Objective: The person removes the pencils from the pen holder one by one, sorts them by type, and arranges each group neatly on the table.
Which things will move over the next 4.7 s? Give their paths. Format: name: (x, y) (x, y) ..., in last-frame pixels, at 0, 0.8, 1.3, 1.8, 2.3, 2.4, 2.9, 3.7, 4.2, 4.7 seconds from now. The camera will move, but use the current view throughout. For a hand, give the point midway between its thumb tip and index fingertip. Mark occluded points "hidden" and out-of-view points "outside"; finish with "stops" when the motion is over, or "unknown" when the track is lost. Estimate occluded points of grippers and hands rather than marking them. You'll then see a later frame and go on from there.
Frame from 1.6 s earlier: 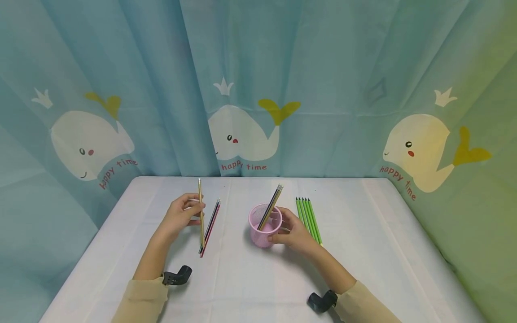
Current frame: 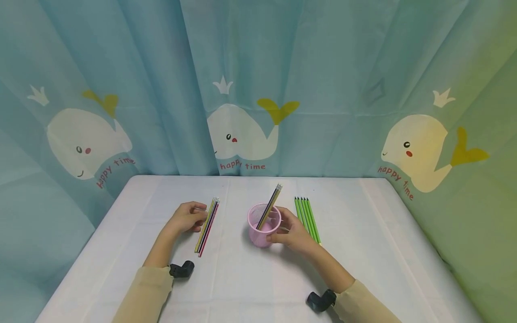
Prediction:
dark blue striped pencil: (268, 207) (268, 207) (268, 207) (268, 207) (268, 208) (268, 208) (265, 209) (261, 198) (253, 194) (241, 194)
left hand: (205, 212) (219, 202) (248, 192) (271, 198) (274, 202) (274, 202) (270, 202) (263, 193) (254, 186) (240, 181)

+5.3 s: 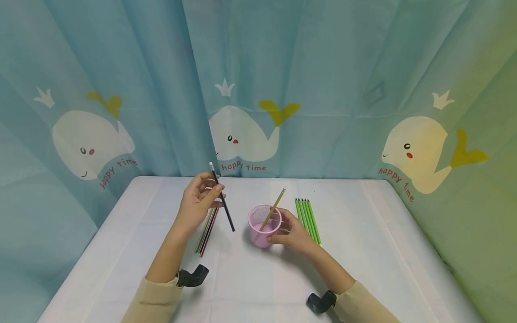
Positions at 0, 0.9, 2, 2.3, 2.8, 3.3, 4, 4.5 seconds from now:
dark blue striped pencil: (222, 196) (194, 207) (194, 218) (196, 220) (199, 223) (202, 225) stops
left hand: (219, 183) (192, 192) (193, 200) (198, 202) (202, 207) (204, 207) (212, 199) (238, 192)

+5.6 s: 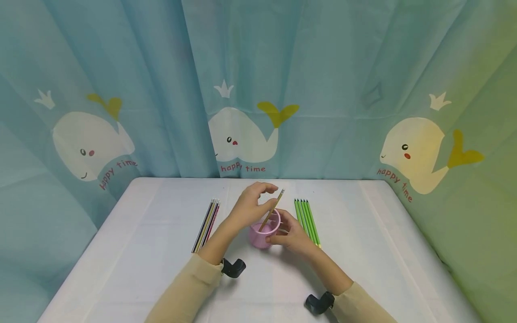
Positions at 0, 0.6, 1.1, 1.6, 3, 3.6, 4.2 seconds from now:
yellow striped pencil: (271, 211) (274, 211) (272, 208) (269, 201) (251, 194) (236, 194) (219, 198)
left hand: (276, 195) (280, 205) (277, 202) (272, 196) (252, 179) (235, 178) (217, 182)

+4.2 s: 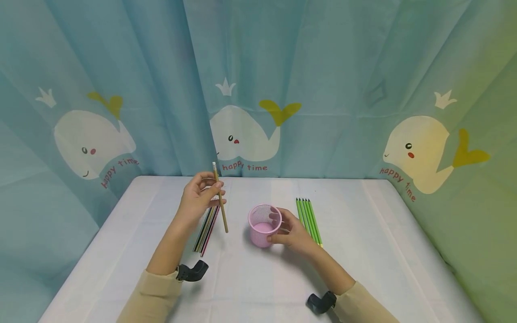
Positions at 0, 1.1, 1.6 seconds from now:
yellow striped pencil: (221, 197) (196, 221) (197, 226)
left hand: (218, 181) (200, 201) (202, 207)

